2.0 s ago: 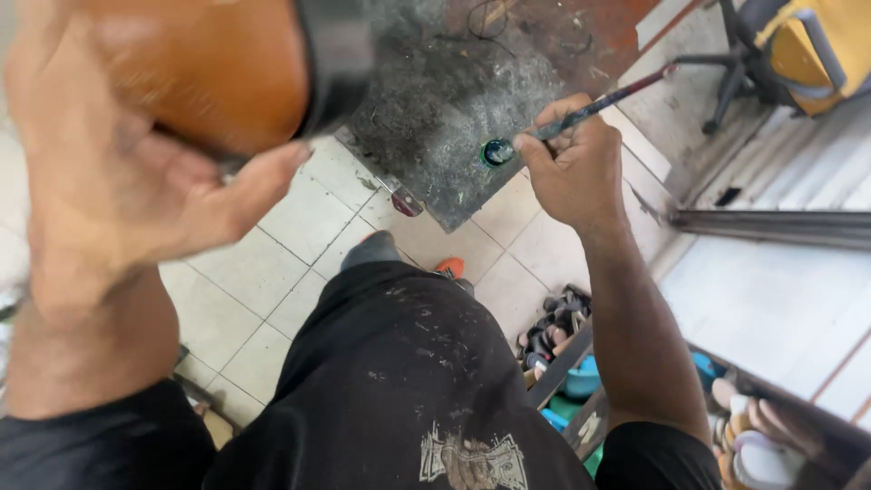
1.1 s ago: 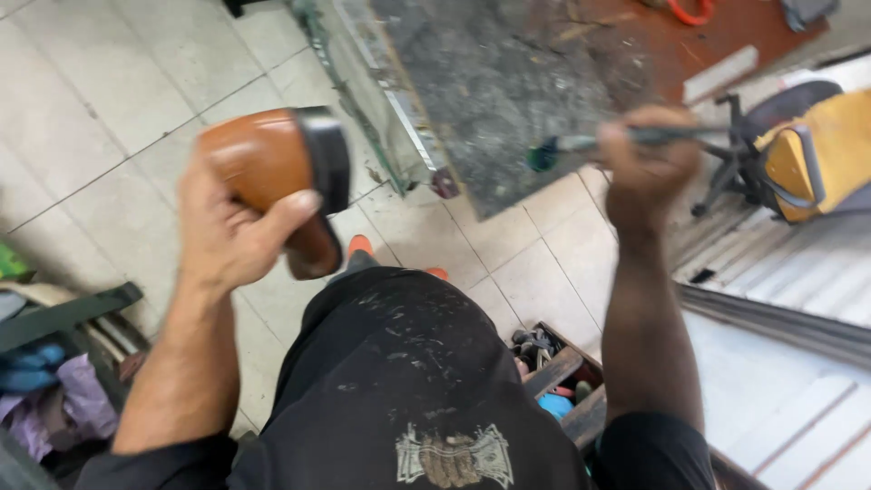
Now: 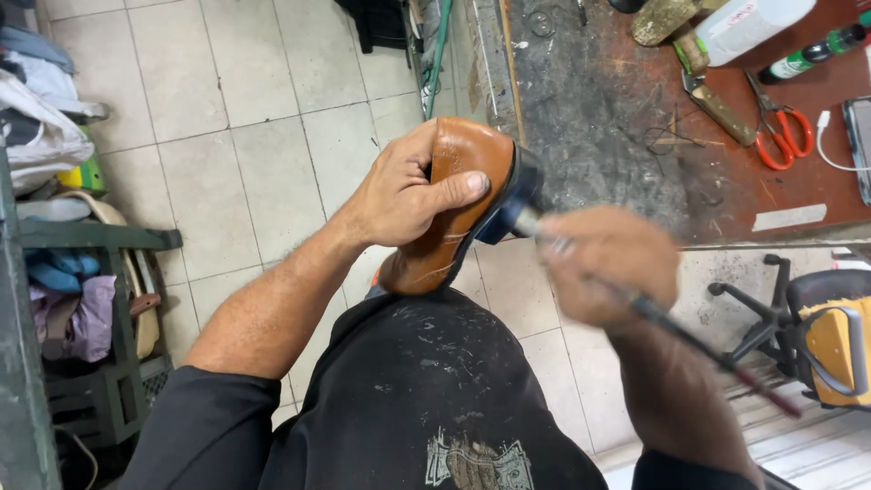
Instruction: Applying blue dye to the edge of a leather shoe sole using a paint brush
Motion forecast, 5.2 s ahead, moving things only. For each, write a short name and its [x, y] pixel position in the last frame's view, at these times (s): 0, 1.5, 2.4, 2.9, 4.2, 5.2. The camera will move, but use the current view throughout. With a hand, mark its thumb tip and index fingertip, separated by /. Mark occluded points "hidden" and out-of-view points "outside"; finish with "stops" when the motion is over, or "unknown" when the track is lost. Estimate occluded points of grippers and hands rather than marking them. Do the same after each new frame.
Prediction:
brown leather shoe: [456, 204] [455, 229] [440, 242] [423, 240] [424, 261] [420, 267]
paint brush with red-tipped handle: [640, 305] [608, 347] [580, 283] [592, 385] [557, 351] [612, 298]
left hand: [484, 177]/[490, 140] [399, 326]/[395, 312] [407, 306]/[428, 287] [427, 273]/[429, 266] [466, 157]/[417, 200] [475, 153]/[416, 199]
right hand: [590, 202]/[579, 237] [516, 330]/[533, 340] [517, 272]/[534, 276] [507, 341]/[508, 341] [490, 304]/[499, 320] [536, 266]/[548, 279]

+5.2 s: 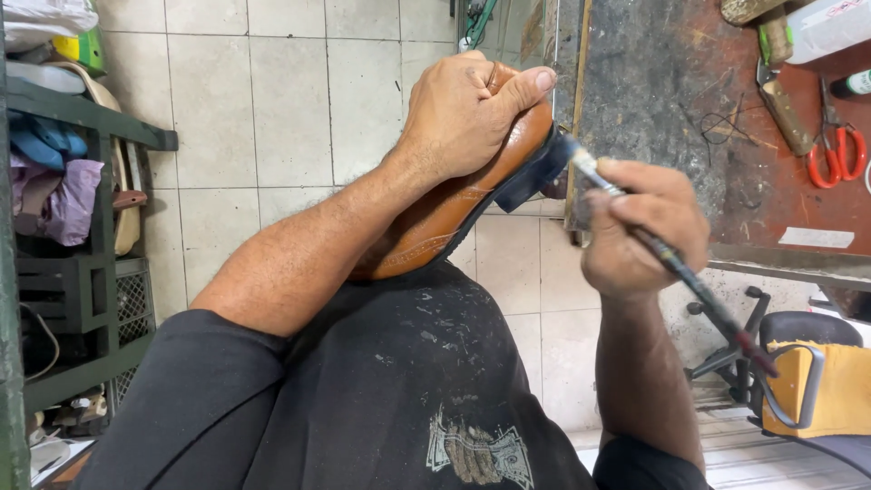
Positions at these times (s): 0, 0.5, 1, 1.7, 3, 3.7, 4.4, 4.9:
brown leather shoe: [456, 188] [459, 184] [477, 181] [437, 152] [444, 138] [508, 127] stops
paint brush with red-tipped handle: [663, 250] [599, 294] [663, 281] [585, 275] [580, 297] [648, 285] [638, 265] [646, 258]
left hand: [548, 70]/[470, 111] [547, 72]/[466, 112] [535, 107]/[464, 135] [436, 107]/[442, 109] [427, 147]/[416, 172] [398, 214]/[368, 218] [390, 207]/[358, 212] [392, 209]/[360, 212]
right hand: [587, 205]/[596, 221] [544, 243]/[540, 264] [591, 208]/[594, 247] [525, 231]/[534, 244] [518, 235]/[529, 258] [560, 239]/[577, 247] [552, 212]/[574, 232] [557, 209]/[577, 218]

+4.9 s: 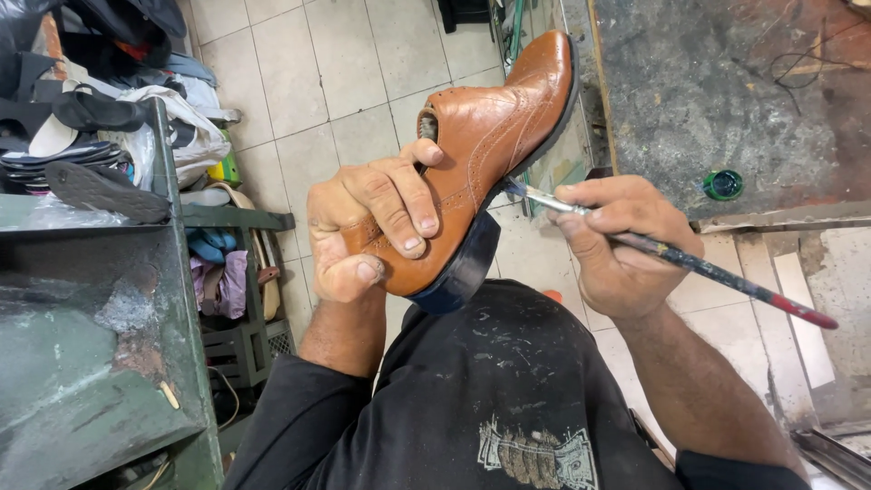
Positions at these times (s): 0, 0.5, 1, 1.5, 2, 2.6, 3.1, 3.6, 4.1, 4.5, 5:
brown leather shoe: [470, 169] [463, 175] [461, 173] [464, 181] [484, 173] [609, 139] [650, 110] [613, 145] [594, 172] [593, 183] [592, 187]
paint brush with red-tipped handle: [667, 252] [661, 244] [658, 309] [661, 217] [679, 338] [828, 165] [857, 170] outside [867, 242] outside [855, 320]
left hand: [379, 264]/[370, 268] [387, 259]/[388, 267] [410, 242]/[402, 252] [448, 196]/[429, 223] [482, 176]/[490, 158] [641, 115]/[630, 81] [695, 122]/[655, 104] [667, 107]/[622, 101] [659, 119]/[577, 115] [655, 132]/[569, 126] [654, 132]/[568, 128]
right hand: [561, 222]/[581, 226] [563, 241]/[572, 251] [557, 279]/[577, 286] [582, 203]/[600, 217] [591, 308]/[587, 316] [744, 176]/[762, 176] [757, 174]/[774, 173] [829, 161]/[843, 164] [766, 211]/[821, 217] [768, 236]/[789, 245] [714, 281]/[741, 299]

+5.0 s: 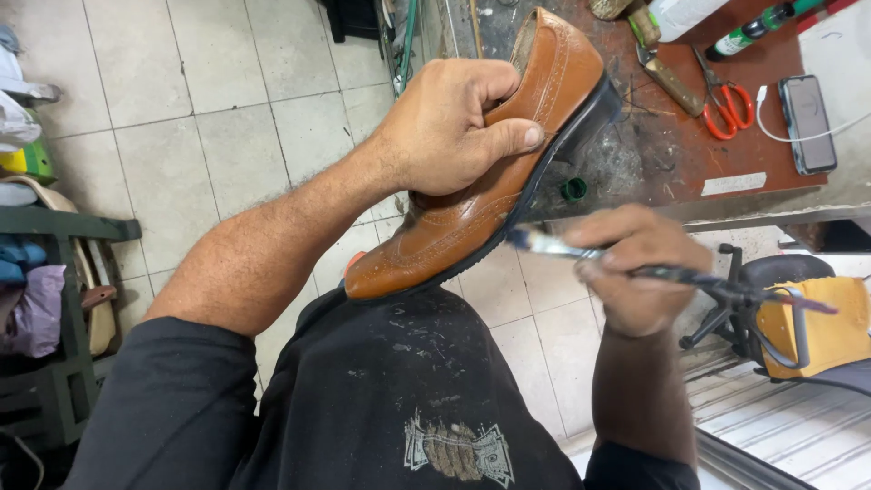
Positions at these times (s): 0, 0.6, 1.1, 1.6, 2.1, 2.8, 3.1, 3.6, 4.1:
brown leather shoe: [490, 174] [500, 177] [484, 150] [485, 151] [485, 161] [486, 190] [467, 158] [460, 157] [460, 161]
paint brush with red-tipped handle: [670, 274] [679, 257] [623, 273] [608, 268] [641, 252] [674, 242] [592, 315] [625, 217] [622, 201]
left hand: [537, 130]/[471, 119] [545, 134]/[483, 126] [515, 71]/[459, 86] [514, 69]/[462, 92] [520, 86]/[461, 90] [526, 131]/[472, 133] [484, 84]/[460, 94] [460, 130]/[428, 120] [459, 131]/[436, 118]
right hand: [583, 253]/[600, 266] [590, 249]/[609, 251] [576, 254]/[599, 249] [563, 240]/[575, 245] [591, 216]/[582, 247] [609, 211]/[617, 215] [524, 304]/[533, 313] [578, 205]/[595, 201] [560, 195]/[573, 197]

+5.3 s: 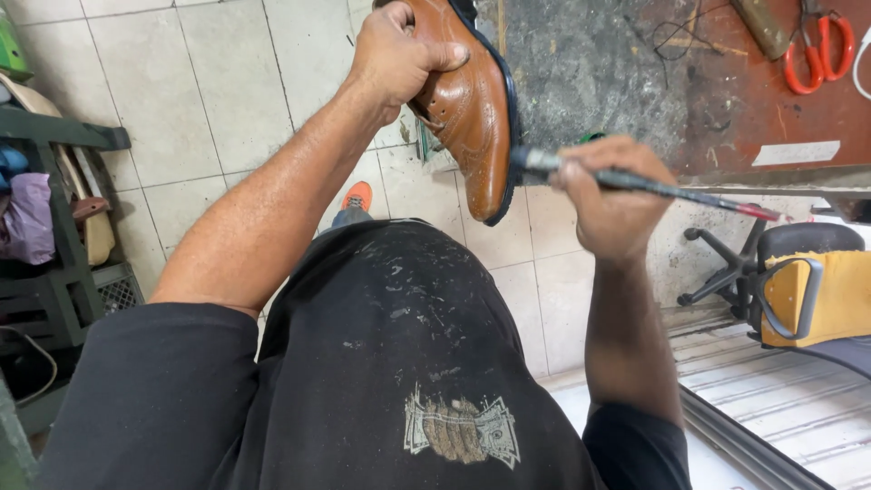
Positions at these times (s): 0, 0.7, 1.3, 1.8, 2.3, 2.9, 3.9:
brown leather shoe: [460, 98] [462, 95] [469, 99] [469, 120] [476, 125] [480, 125] [473, 136]
paint brush with red-tipped handle: [642, 185] [651, 136] [634, 239] [676, 270] [710, 161] [727, 155] [679, 192]
left hand: [464, 56]/[439, 31] [463, 57]/[436, 37] [468, 57]/[444, 36] [463, 136]/[416, 28] [471, 163]/[444, 86] [472, 165]/[442, 86] [457, 180]/[439, 134]
right hand: [568, 166]/[585, 169] [576, 118]/[585, 125] [561, 225]/[579, 222] [608, 250]/[622, 249] [625, 135]/[658, 143] [621, 140]/[639, 159] [603, 163]/[630, 172]

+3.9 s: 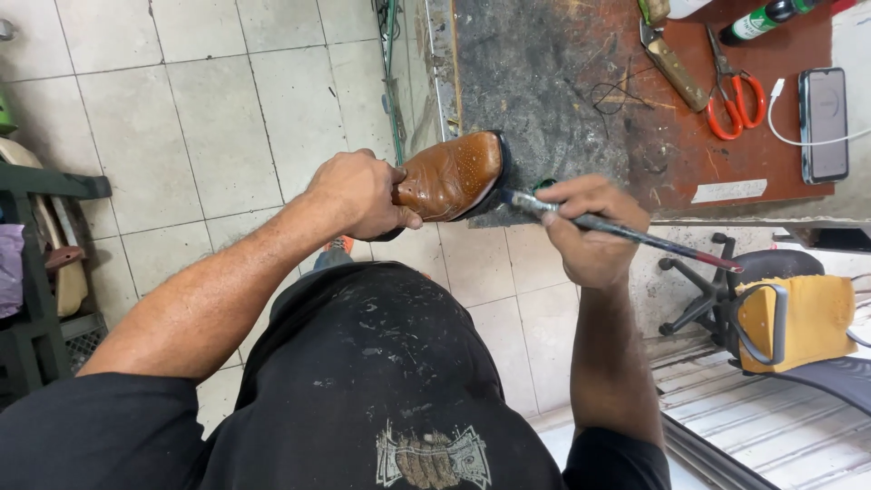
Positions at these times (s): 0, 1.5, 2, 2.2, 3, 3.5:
brown leather shoe: [435, 181] [403, 180] stops
paint brush with red-tipped handle: [615, 230] [613, 203] [549, 250] [539, 260] [578, 224] [617, 215]
left hand: [422, 222]/[405, 180] [408, 184]/[380, 175] [412, 182]/[375, 177] [414, 182]/[381, 178] [411, 184]/[370, 176] [404, 182]/[370, 182]
right hand: [547, 205]/[572, 213] [534, 185]/[546, 196] [491, 223]/[499, 235] [501, 221]/[499, 243] [539, 186]/[556, 192] [575, 196]/[579, 197]

